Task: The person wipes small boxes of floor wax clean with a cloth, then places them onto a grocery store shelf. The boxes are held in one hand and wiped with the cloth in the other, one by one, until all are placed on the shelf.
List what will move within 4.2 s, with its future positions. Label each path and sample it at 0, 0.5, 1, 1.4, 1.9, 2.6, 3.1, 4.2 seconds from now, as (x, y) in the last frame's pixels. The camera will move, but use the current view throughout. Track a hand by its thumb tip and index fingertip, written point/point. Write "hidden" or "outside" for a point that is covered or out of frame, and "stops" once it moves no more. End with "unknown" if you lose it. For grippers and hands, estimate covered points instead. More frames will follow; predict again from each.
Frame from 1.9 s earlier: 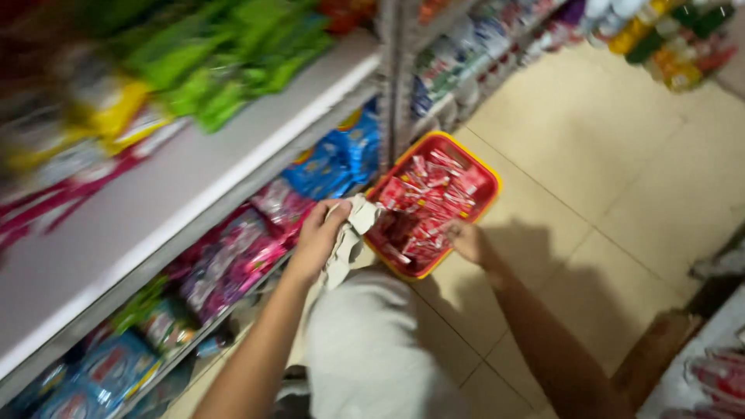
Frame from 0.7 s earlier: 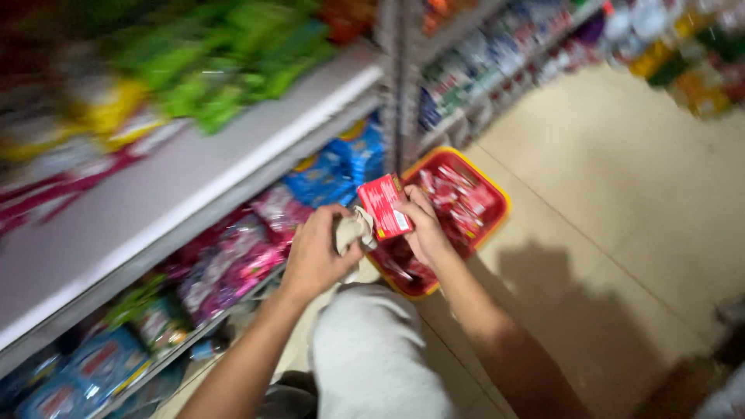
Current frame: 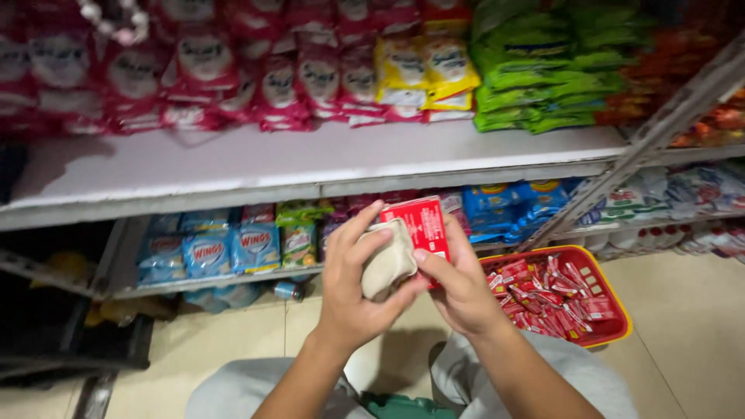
off-white cloth: (389, 261) (369, 264) (355, 242) (357, 228) (371, 245) (384, 247) (370, 244) (384, 244)
red floor wax box: (419, 236) (457, 225) (397, 206) (391, 193) (408, 219) (423, 218) (414, 216) (426, 218)
left hand: (423, 283)/(385, 229) (385, 274)/(367, 239) (378, 250)/(359, 202) (372, 246)/(351, 195) (385, 263)/(362, 214) (406, 266)/(398, 214) (382, 268)/(360, 231) (399, 276)/(401, 235)
right hand: (420, 252)/(419, 221) (449, 238)/(469, 202) (399, 211)/(405, 190) (393, 198)/(398, 179) (410, 223)/(418, 203) (457, 201)/(431, 194) (450, 202)/(425, 195) (455, 207)/(436, 198)

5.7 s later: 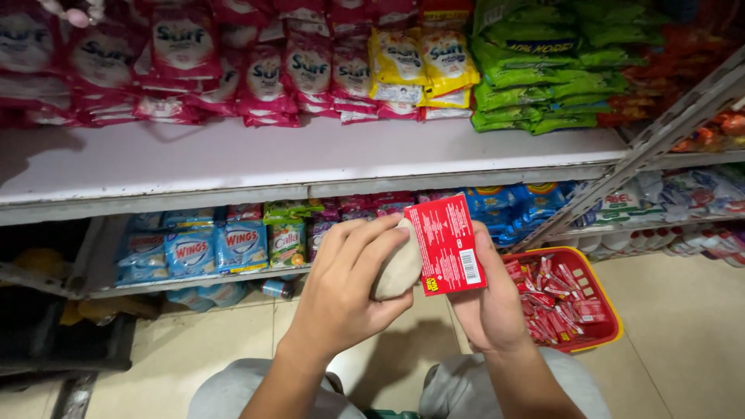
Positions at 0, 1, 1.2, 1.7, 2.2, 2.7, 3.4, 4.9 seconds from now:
off-white cloth: (398, 263) (391, 268) (408, 273) (391, 273) (397, 265) (384, 270) (383, 278) (400, 210)
red floor wax box: (446, 244) (441, 247) (456, 253) (445, 261) (444, 259) (424, 256) (416, 276) (412, 231)
left hand: (406, 287)/(401, 231) (411, 306)/(410, 243) (423, 313)/(425, 246) (411, 298)/(384, 245) (415, 293)/(406, 238) (405, 305)/(393, 245) (401, 313)/(393, 254) (405, 241)/(405, 188)
right hand: (486, 234)/(454, 223) (479, 239)/(442, 218) (496, 243)/(456, 224) (475, 254)/(450, 226) (471, 254)/(441, 233) (454, 246)/(426, 233) (441, 257)/(409, 248) (434, 211)/(411, 202)

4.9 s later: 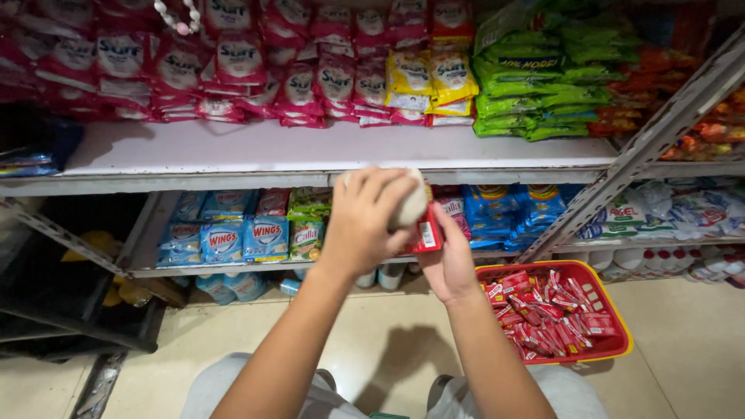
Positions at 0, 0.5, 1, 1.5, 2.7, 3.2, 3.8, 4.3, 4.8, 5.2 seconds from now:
off-white cloth: (406, 200) (404, 229) (390, 227) (387, 247) (413, 290) (405, 284) (402, 291) (393, 290) (385, 296) (380, 267)
red floor wax box: (420, 225) (427, 225) (414, 228) (404, 233) (407, 244) (407, 242) (400, 245) (409, 253) (403, 259) (406, 261)
left hand: (411, 230)/(411, 180) (409, 254)/(414, 215) (399, 252)/(396, 209) (393, 276)/(391, 233) (415, 321)/(435, 292) (411, 317)/(425, 281) (403, 327)/(420, 287) (396, 326)/(416, 288) (394, 326)/(407, 288) (392, 297)/(390, 253)
right hand: (441, 207)/(421, 198) (459, 210)/(423, 200) (442, 215)/(411, 209) (426, 221)/(402, 213) (422, 231)/(410, 216) (425, 234)/(415, 220) (417, 239)/(406, 222) (416, 245)/(414, 217) (407, 249)/(397, 227) (422, 235)/(395, 221)

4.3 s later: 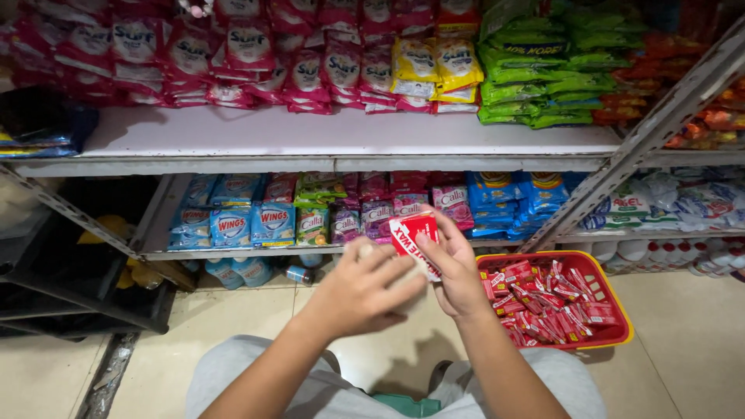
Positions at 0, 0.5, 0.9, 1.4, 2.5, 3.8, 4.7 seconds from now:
off-white cloth: (398, 282) (390, 287) (386, 258) (396, 263) (405, 268) (368, 241) (385, 239)
red floor wax box: (416, 244) (409, 251) (413, 253) (409, 250) (395, 242) (414, 246) (419, 255)
left hand: (400, 317)/(421, 280) (398, 317)/(412, 280) (398, 288)/(396, 244) (410, 293)/(408, 251) (412, 299)/(414, 257) (384, 255)/(369, 215) (392, 263)/(394, 217)
right hand: (422, 237)/(422, 208) (413, 240)/(404, 218) (429, 227)/(402, 212) (427, 228)/(404, 212) (428, 231)/(394, 221) (432, 257)/(419, 204) (415, 278)/(422, 208)

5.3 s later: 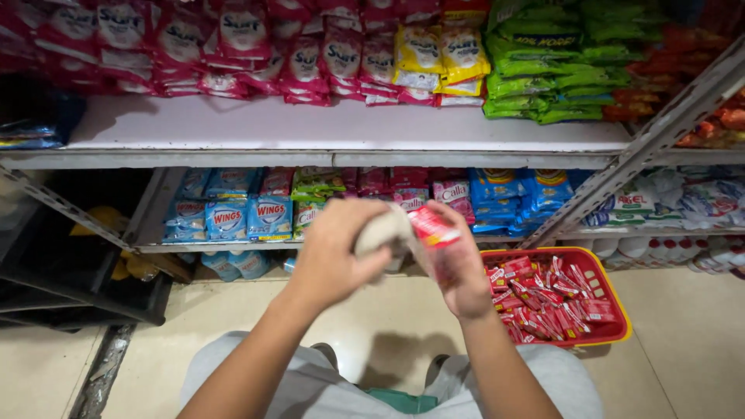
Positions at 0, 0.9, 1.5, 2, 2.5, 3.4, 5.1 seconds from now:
off-white cloth: (382, 233) (407, 249) (393, 250) (402, 300) (376, 192) (351, 213) hidden
red floor wax box: (433, 236) (452, 220) (461, 224) (430, 247) (425, 115) outside outside
left hand: (386, 251)/(383, 210) (419, 268)/(406, 225) (403, 257)/(389, 228) (414, 314)/(420, 250) (389, 202)/(386, 106) (355, 220)/(363, 198) unknown
right hand: (462, 244)/(435, 204) (495, 216)/(465, 196) (506, 210)/(451, 188) (451, 218)/(430, 207) (444, 147)/(447, 94) outside outside

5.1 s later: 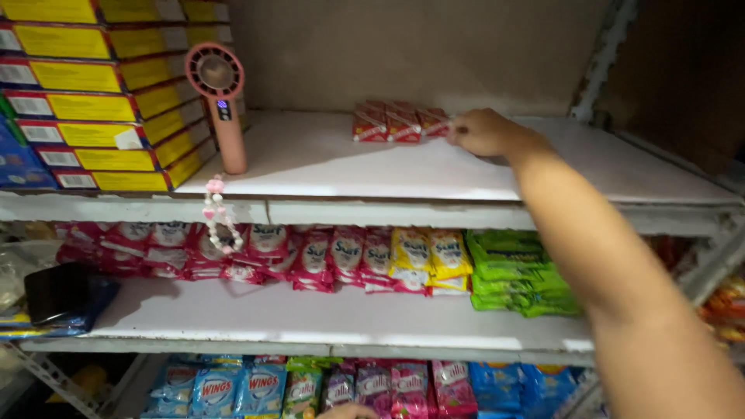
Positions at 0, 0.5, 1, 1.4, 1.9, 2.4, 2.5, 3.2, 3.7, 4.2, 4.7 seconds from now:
off-white cloth: hidden hidden outside outside (592, 415) (548, 406) (526, 416) outside outside outside outside
red floor wax box: (434, 122) (442, 107) (462, 123) hidden hidden hidden hidden hidden hidden hidden hidden
right hand: (457, 140)/(452, 140) (463, 137)/(450, 124) (583, 195)/(566, 176) outside outside outside outside outside outside outside outside

